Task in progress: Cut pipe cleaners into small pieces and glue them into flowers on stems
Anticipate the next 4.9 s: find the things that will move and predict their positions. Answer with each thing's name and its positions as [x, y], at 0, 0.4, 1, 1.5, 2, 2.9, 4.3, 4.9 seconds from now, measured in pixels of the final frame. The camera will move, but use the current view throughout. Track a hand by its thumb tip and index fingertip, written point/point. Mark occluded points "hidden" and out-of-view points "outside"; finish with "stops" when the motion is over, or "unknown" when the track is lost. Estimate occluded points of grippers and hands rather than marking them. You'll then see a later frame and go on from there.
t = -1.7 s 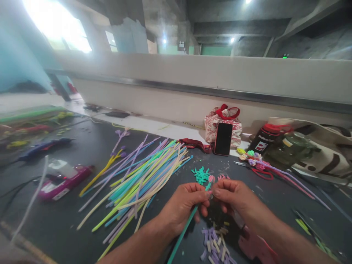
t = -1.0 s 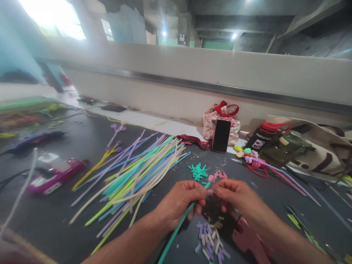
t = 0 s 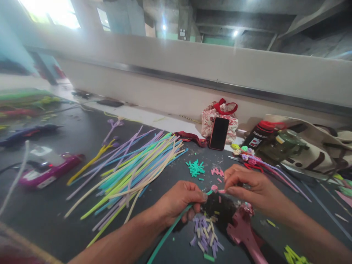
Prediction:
small pink pipe cleaner piece: [221, 191] [216, 193] [214, 192] [212, 190] [211, 190] [211, 189] hidden hidden
right hand: [228, 189]/[230, 197] [223, 191]/[224, 198] [220, 190]/[220, 196] [217, 188]/[217, 193] [216, 187]/[216, 193] [217, 187]/[215, 192] [218, 193]/[206, 183] [218, 199]/[205, 175]

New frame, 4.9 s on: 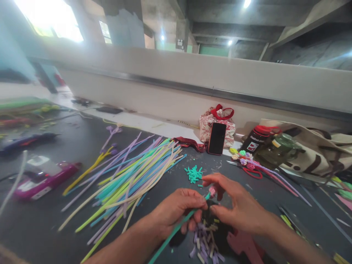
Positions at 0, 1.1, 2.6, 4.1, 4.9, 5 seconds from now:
green pipe cleaner stem with pink bud: [189, 216] [217, 211] [214, 225] stops
left hand: [204, 202]/[205, 207] [189, 177]/[194, 180] [203, 194]/[201, 181] [202, 190]/[200, 182] [205, 193]/[200, 184] [204, 193]/[200, 184]
right hand: [217, 206]/[203, 182] [211, 180]/[212, 186] [201, 201]/[202, 214] [205, 201]/[203, 200] [205, 204]/[205, 207] [203, 204]/[204, 206]

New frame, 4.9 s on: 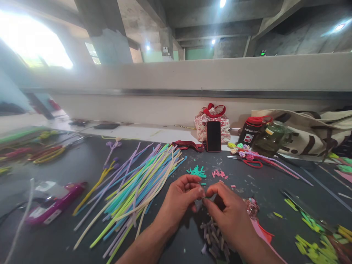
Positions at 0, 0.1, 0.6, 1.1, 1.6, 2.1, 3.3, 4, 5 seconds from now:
green pipe cleaner stem with pink bud: [219, 217] [219, 217] [219, 219] [220, 220] [220, 222] [220, 219] [203, 215] [196, 209] [191, 215]
left hand: [205, 190]/[201, 182] [205, 189]/[201, 182] [205, 191]/[201, 182] [205, 191]/[201, 182] [205, 191]/[201, 182] [193, 175]/[197, 178] [212, 202]/[209, 202] [203, 190]/[205, 195] [205, 187]/[204, 194]
right hand: [207, 200]/[208, 203] [206, 200]/[207, 201] [205, 198]/[207, 203] [203, 196]/[207, 198] [203, 196]/[204, 197] [205, 195]/[209, 207] [209, 192]/[210, 186] [228, 193]/[236, 211] [274, 242]/[274, 227]

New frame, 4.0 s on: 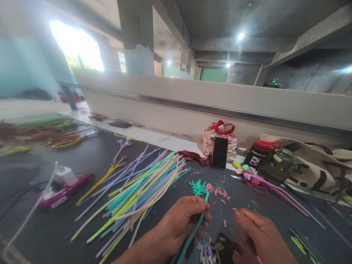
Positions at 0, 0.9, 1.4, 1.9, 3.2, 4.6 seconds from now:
green pipe cleaner stem with pink bud: [198, 224] [193, 230] [193, 234] [198, 230] [198, 231] [192, 224]
pink hot glue gun: [246, 257] [246, 257] [247, 240] [247, 220] [250, 229] [249, 262]
left hand: [207, 205]/[208, 210] [209, 203]/[207, 211] [210, 204]/[212, 211] [213, 210]/[209, 217] [216, 214]/[210, 218] [213, 209]/[210, 220]
right hand: [232, 214]/[239, 235] outside unknown

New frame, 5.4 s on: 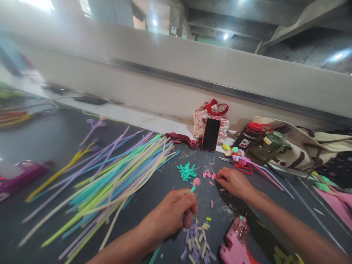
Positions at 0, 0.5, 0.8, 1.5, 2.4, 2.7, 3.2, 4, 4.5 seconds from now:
green pipe cleaner stem with pink bud: [177, 216] [174, 221] [172, 221] [177, 220] [176, 216] [178, 218] [181, 224] [180, 228] [181, 228]
small pink pipe cleaner piece: [215, 177] [199, 199] [199, 201] [202, 204] [204, 198] [209, 190] [200, 198] [200, 196] hidden
left hand: [197, 195]/[195, 213] [203, 205]/[196, 205] [202, 199]/[195, 205] [206, 203]/[198, 209] [192, 189]/[195, 202] [190, 200]/[191, 212] [194, 210]/[196, 222] [194, 215]/[196, 231] [194, 219]/[197, 234]
right hand: [220, 180]/[219, 183] [204, 201]/[201, 200] [203, 201]/[200, 197] [206, 206]/[205, 209] [204, 196]/[207, 203] [211, 189]/[212, 194] [202, 197]/[206, 203] [203, 194]/[210, 205] [202, 194]/[212, 206]

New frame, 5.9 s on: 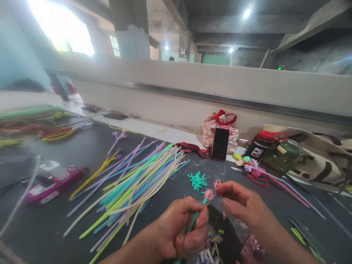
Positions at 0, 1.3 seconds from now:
left hand: [202, 207]/[200, 225] [202, 193]/[204, 202]
right hand: [221, 202]/[216, 196] [189, 205]/[193, 218]

